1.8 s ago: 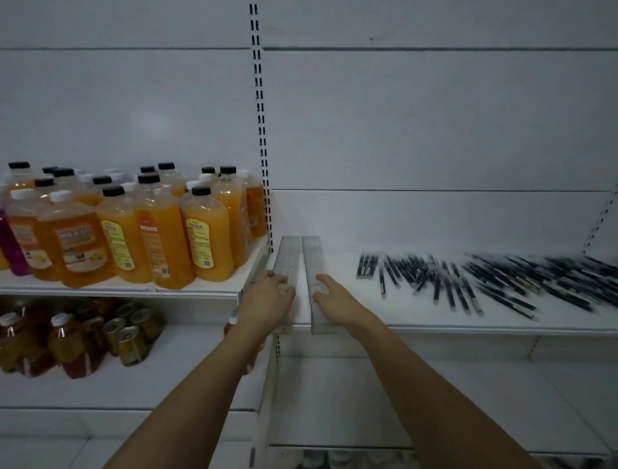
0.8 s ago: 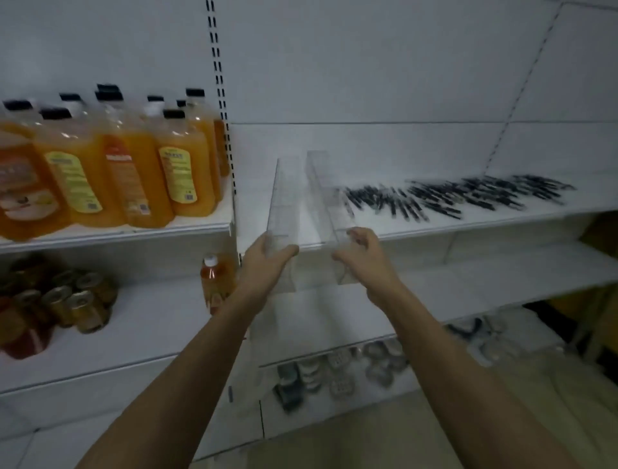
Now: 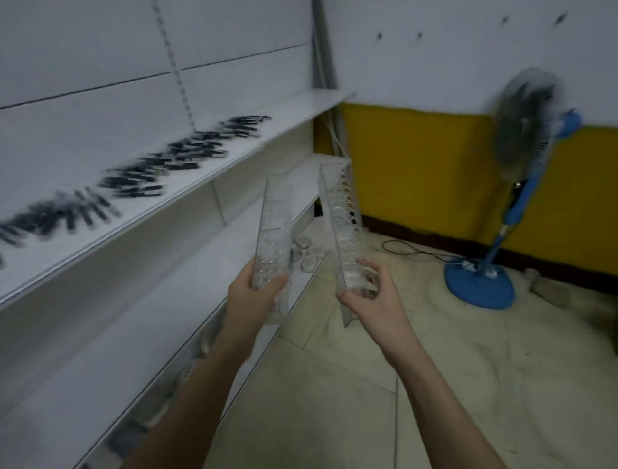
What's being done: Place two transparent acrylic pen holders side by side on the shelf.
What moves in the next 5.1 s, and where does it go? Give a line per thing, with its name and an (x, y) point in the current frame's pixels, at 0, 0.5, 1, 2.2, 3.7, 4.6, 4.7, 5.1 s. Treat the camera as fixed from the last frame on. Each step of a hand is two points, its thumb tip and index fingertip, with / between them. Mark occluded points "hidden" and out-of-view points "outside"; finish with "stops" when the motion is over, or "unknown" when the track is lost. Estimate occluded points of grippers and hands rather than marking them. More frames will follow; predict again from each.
transparent acrylic pen holder: (274, 244) (351, 174) (363, 117) (346, 75) (335, 76) (334, 82) (333, 84) (322, 85)
transparent acrylic pen holder: (345, 240) (399, 177) (402, 118) (366, 75) (344, 71) (330, 74) (329, 75) (318, 77)
left hand: (286, 276)/(279, 260) (348, 189)/(350, 180) (359, 124)/(363, 119) (344, 80)/(346, 77) (336, 74)/(333, 77) (327, 87)/(307, 75) (325, 90)/(303, 83) (318, 92)/(301, 84)
right hand: (338, 291)/(355, 259) (403, 194)/(409, 188) (408, 121)/(409, 124) (372, 74)/(370, 77) (343, 86)/(339, 79) (340, 86)/(336, 73) (340, 85)/(334, 79) (328, 89)/(323, 78)

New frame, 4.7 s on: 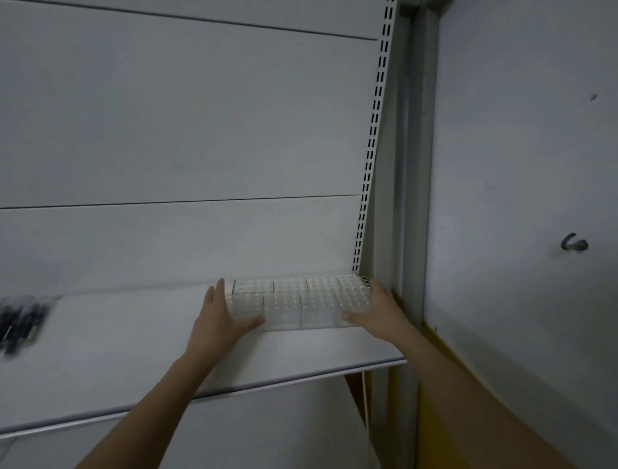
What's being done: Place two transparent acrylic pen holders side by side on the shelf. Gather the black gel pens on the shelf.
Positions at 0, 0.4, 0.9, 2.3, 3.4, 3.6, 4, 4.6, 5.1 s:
transparent acrylic pen holder: (300, 310) (294, 294) (295, 282) (313, 284) hidden hidden hidden hidden hidden
transparent acrylic pen holder: (297, 286) (291, 274) (292, 263) (312, 266) hidden hidden hidden hidden hidden
left hand: (265, 317)/(222, 280) (265, 306)/(238, 274) (262, 297)/(236, 263) (206, 288)/(172, 270) unknown
right hand: (333, 317)/(364, 284) (331, 300)/(348, 267) (331, 292)/(347, 258) (242, 280)/(239, 262) unknown

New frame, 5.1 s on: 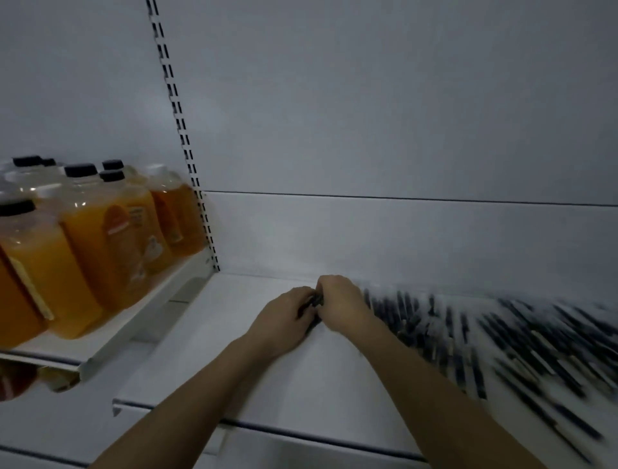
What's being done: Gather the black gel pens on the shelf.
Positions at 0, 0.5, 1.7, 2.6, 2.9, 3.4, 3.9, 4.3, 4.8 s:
bunch of black gel pens: (314, 306) (320, 304) (354, 320) (400, 319) (409, 316) (419, 317) (422, 319) (428, 319) (432, 316)
left hand: (314, 308)/(320, 298) (317, 294)/(319, 281) (360, 352)/(358, 294) (413, 350)/(404, 294) (419, 342)/(405, 295) (419, 347)/(415, 301) (420, 350)/(411, 299) (444, 355)/(424, 299) (478, 344)/(443, 290)
right hand: (325, 301)/(321, 297) (339, 289)/(329, 285) (349, 363)/(361, 313) (405, 333)/(405, 301) (426, 311)/(426, 285) (431, 362)/(441, 312) (423, 352)/(434, 306) (447, 341)/(439, 312) (453, 323)/(451, 317)

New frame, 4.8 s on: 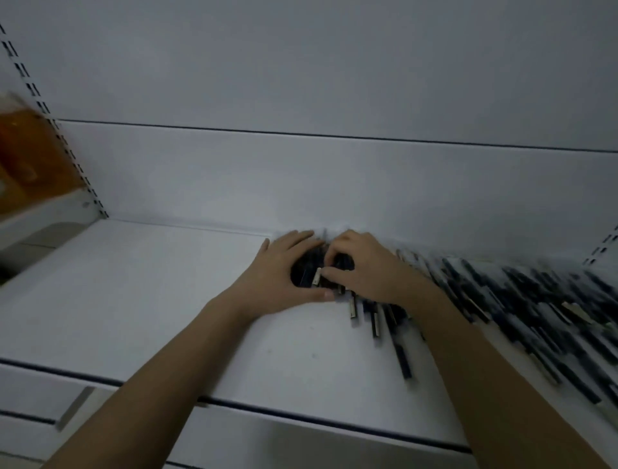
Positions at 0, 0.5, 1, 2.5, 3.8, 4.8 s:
bunch of black gel pens: (319, 268) (322, 266) (318, 264) (315, 266) (332, 264) (335, 267)
left hand: (334, 294)/(324, 239) (318, 274)/(306, 230) (315, 261)/(301, 217) (256, 259)/(259, 261) (337, 275)/(318, 239) (353, 293)/(367, 268)
right hand: (321, 272)/(324, 267) (355, 247)/(357, 230) (346, 252)/(337, 232) (361, 256)/(356, 252) (362, 256)/(358, 245) (370, 307)/(383, 321)

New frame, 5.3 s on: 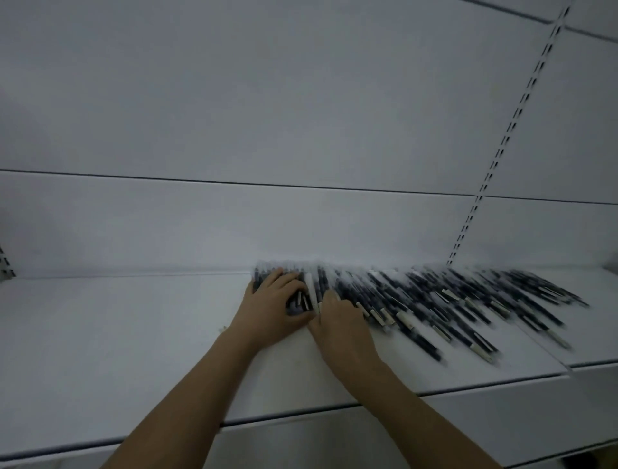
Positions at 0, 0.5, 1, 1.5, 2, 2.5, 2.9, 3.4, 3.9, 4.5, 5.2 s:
bunch of black gel pens: (292, 291) (301, 291) (325, 292) (342, 291) (349, 292) (351, 290) (341, 288) (347, 287) (349, 286) (361, 287) (398, 283)
left hand: (312, 310)/(308, 290) (322, 315)/(310, 277) (340, 328)/(321, 281) (361, 330)/(339, 275) (367, 321)/(352, 278) (371, 311)/(347, 275) (356, 324)/(314, 269) (357, 314)/(323, 267) (364, 325)/(342, 270) (375, 317)/(352, 274) (403, 306)/(373, 265)
right hand: (321, 309)/(324, 295) (309, 299)/(322, 303) (346, 309)/(341, 277) (374, 294)/(370, 278) (369, 321)/(360, 282) (363, 321)/(356, 278) (352, 296)/(357, 270) (358, 318)/(357, 274) (372, 331)/(371, 276) (388, 314)/(379, 285) (445, 329)/(424, 285)

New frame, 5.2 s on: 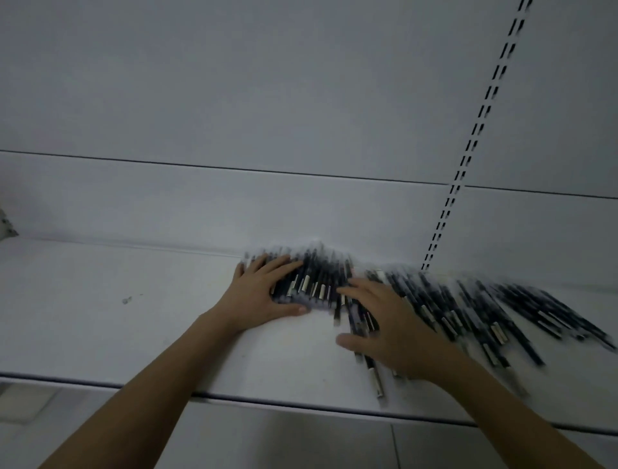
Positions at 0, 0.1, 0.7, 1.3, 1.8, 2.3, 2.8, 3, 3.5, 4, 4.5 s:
bunch of black gel pens: (307, 279) (307, 279) (305, 278) (307, 278) (306, 279) (311, 281) (329, 279) (328, 280) (339, 280) (367, 287) (396, 287)
left hand: (305, 306)/(301, 258) (304, 305)/(301, 259) (302, 305)/(300, 261) (301, 304)/(300, 261) (301, 305)/(300, 261) (302, 309)/(301, 261) (324, 311)/(320, 258) (319, 309)/(311, 254) (330, 320)/(328, 267) (375, 329)/(366, 263) (452, 324)/(420, 273)
right hand: (335, 338)/(334, 285) (331, 380)/(327, 314) (348, 275)/(346, 281) (370, 252)/(364, 257) (363, 251)/(360, 263) (322, 324)/(342, 267) (341, 301)/(356, 268) (340, 301)/(361, 273) (361, 283)/(386, 272) (435, 312)/(445, 280) (438, 305)/(433, 271)

